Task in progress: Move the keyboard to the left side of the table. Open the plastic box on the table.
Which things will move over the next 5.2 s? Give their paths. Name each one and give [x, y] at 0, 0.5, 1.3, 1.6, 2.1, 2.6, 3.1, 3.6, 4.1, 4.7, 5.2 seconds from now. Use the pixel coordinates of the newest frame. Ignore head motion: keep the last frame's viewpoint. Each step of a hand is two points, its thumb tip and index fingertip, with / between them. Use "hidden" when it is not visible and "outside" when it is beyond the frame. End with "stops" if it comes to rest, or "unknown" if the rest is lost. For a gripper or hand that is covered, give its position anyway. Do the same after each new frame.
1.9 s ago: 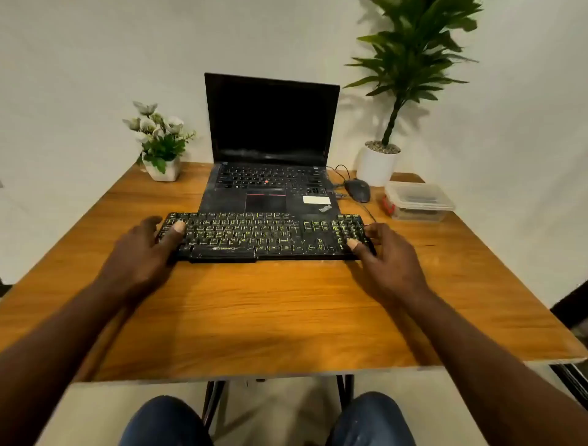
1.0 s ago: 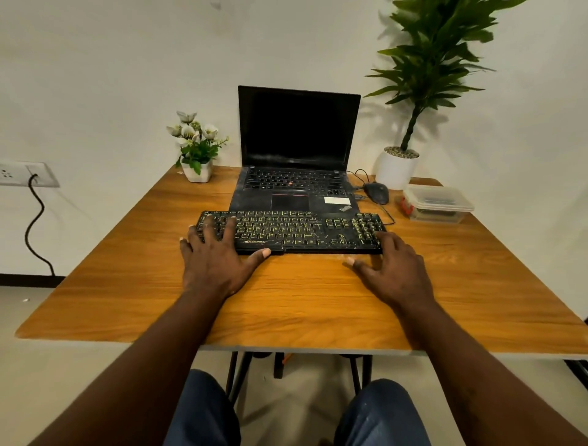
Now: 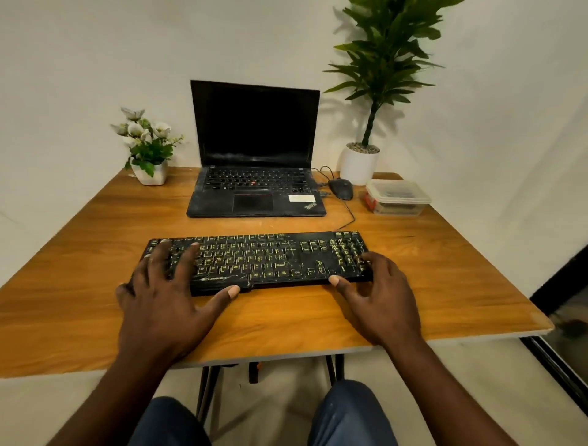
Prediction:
black external keyboard: [257, 261] [256, 268] [247, 269] [256, 267] stops
clear plastic box with red clips: [396, 202] [396, 202] [396, 202] [396, 202] [399, 203] [432, 242] [452, 282] [452, 287] [445, 286] stops
clear plastic lid: [398, 191] [398, 191] [398, 191] [398, 191] [401, 190] [434, 227] [454, 266] [453, 270] [446, 273] [452, 278] [448, 277]
left hand: [231, 285]/[191, 244] [251, 301]/[213, 255] [356, 284]/[342, 238] [395, 225]/[364, 206] [389, 201]/[380, 191] [430, 245]/[411, 227] [444, 300]/[417, 249] [453, 309]/[405, 238] [439, 300]/[398, 239] [430, 271]/[406, 256] [423, 277]/[403, 256]
right hand: [336, 275]/[365, 251] [349, 279]/[376, 259] [373, 255]/[388, 241] [398, 223]/[410, 219] [412, 200]/[430, 189] [448, 244]/[468, 231] [471, 272]/[499, 268] [478, 276]/[493, 265] [481, 260]/[473, 272] [483, 266]/[479, 268] [480, 269]/[482, 266]

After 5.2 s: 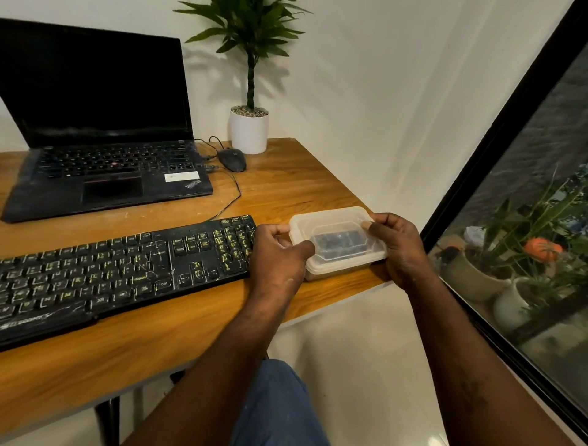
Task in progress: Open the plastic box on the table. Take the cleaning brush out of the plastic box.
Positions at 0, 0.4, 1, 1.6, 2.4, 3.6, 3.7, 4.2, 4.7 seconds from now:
clear plastic box with red clips: [337, 251] [339, 252] [344, 251] [341, 247] [327, 240] [301, 221] [302, 221] [294, 216] [294, 216]
clear plastic lid: [337, 239] [337, 239] [342, 235] [313, 200] [308, 203] [288, 183] stops
black cleaning brush: [339, 244] [339, 244] [339, 244] [339, 244] [339, 244] [307, 206] [309, 203] [291, 194] [211, 243]
left hand: [311, 245]/[290, 226] [317, 240]/[294, 224] [321, 232]/[301, 207] [273, 186]/[274, 187] [284, 215]/[299, 210] [304, 218]/[286, 202] [304, 215]/[287, 196] [293, 215]/[272, 183] [242, 266]/[220, 223]
right hand: [364, 225]/[366, 222] [369, 226]/[370, 220] [391, 212]/[375, 205] [386, 213]/[367, 211] [350, 223]/[346, 221] [317, 195]/[317, 192] [320, 190]/[321, 187] [306, 205]/[318, 190] [244, 239]/[250, 215]

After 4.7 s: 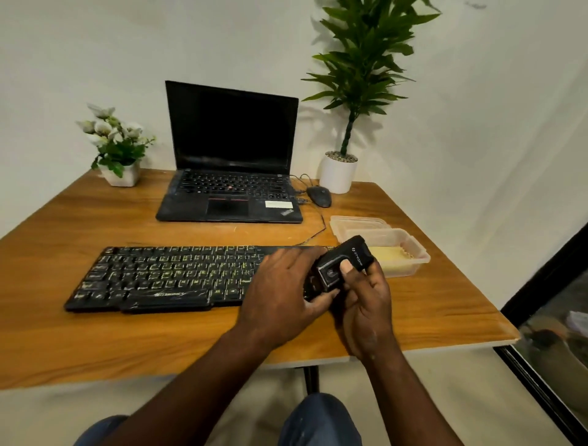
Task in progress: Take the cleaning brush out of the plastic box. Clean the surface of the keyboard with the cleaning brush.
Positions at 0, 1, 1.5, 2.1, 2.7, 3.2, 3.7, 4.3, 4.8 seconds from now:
black cleaning brush: [343, 262] [295, 276] [292, 279] [287, 276] [293, 270] [292, 273] [292, 281] [208, 289] [66, 220]
left hand: [335, 291]/[322, 249] [299, 303]/[282, 271] [300, 304]/[279, 271] [299, 296]/[276, 269] [299, 291]/[277, 259] [298, 293]/[277, 260] [298, 306]/[278, 261] [66, 240]/[75, 245] [91, 229]/[103, 246]
right hand: [341, 267]/[345, 247] [309, 275]/[326, 250] [303, 280]/[322, 249] [295, 279]/[318, 249] [305, 272]/[327, 246] [300, 277]/[324, 248] [297, 278]/[328, 249] [238, 294]/[280, 239] [137, 237]/[157, 190]

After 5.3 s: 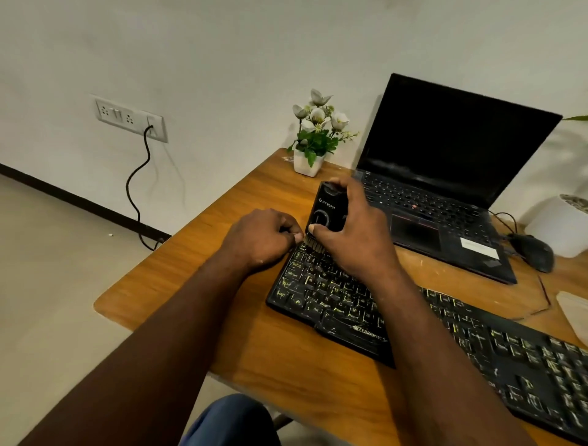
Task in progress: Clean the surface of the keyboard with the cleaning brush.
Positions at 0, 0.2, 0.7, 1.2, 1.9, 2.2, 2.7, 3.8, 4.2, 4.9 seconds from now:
black cleaning brush: [326, 214] [326, 216] [332, 215] [330, 214] [313, 222] [335, 224] [325, 223] [338, 217] [345, 219] [326, 222]
right hand: [311, 226]/[332, 178] [311, 231]/[329, 181] [316, 229]/[339, 180] [315, 232]/[333, 179] [303, 246]/[308, 185] [323, 250]/[326, 189] [313, 247]/[319, 188] [323, 236]/[338, 181] [330, 238]/[346, 183] [312, 245]/[323, 187]

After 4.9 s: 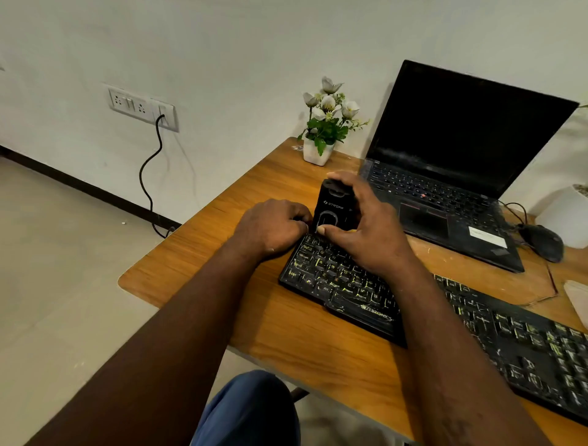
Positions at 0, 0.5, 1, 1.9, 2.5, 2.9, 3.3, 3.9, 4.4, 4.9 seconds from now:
black cleaning brush: [335, 208] [327, 214] [374, 212] [355, 218] [349, 220] [360, 211] [372, 219] [376, 227] [375, 228] [350, 225]
left hand: [304, 224]/[309, 231] [306, 222]/[311, 222] [305, 222]/[313, 227] [305, 222]/[312, 225] [304, 222]/[312, 224] [308, 223]/[318, 227] [306, 224]/[316, 229] [307, 224]/[322, 229] stops
right hand: [322, 230]/[333, 174] [320, 235]/[320, 176] [363, 237]/[368, 178] [348, 244]/[347, 185] [344, 242]/[342, 184] [351, 234]/[359, 180] [361, 241]/[372, 186] [369, 251]/[371, 192] [367, 252]/[370, 192] [344, 247]/[344, 187]

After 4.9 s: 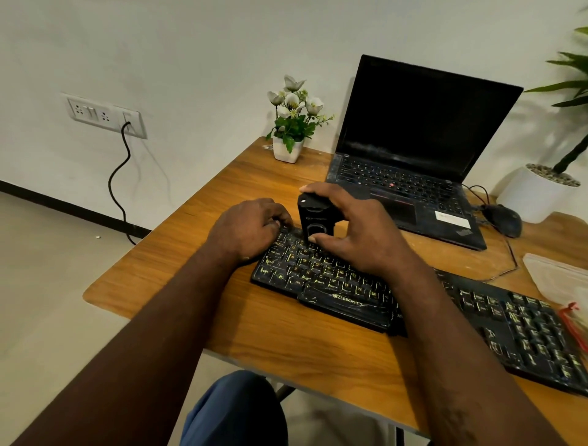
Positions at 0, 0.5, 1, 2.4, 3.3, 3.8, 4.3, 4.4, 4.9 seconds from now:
black cleaning brush: [317, 218] [324, 218] [387, 210] [394, 222] [372, 221] [360, 211] [364, 220] [357, 221] [367, 213]
left hand: [277, 220]/[292, 222] [277, 220]/[291, 222] [276, 220]/[291, 223] [335, 232]/[319, 239] [333, 233]/[315, 239] stops
right hand: [314, 239]/[307, 181] [320, 241]/[315, 182] [377, 235]/[383, 176] [388, 244]/[387, 190] [368, 243]/[367, 185] [350, 230]/[357, 172] [357, 243]/[358, 184] [352, 242]/[350, 184] [356, 231]/[364, 176]

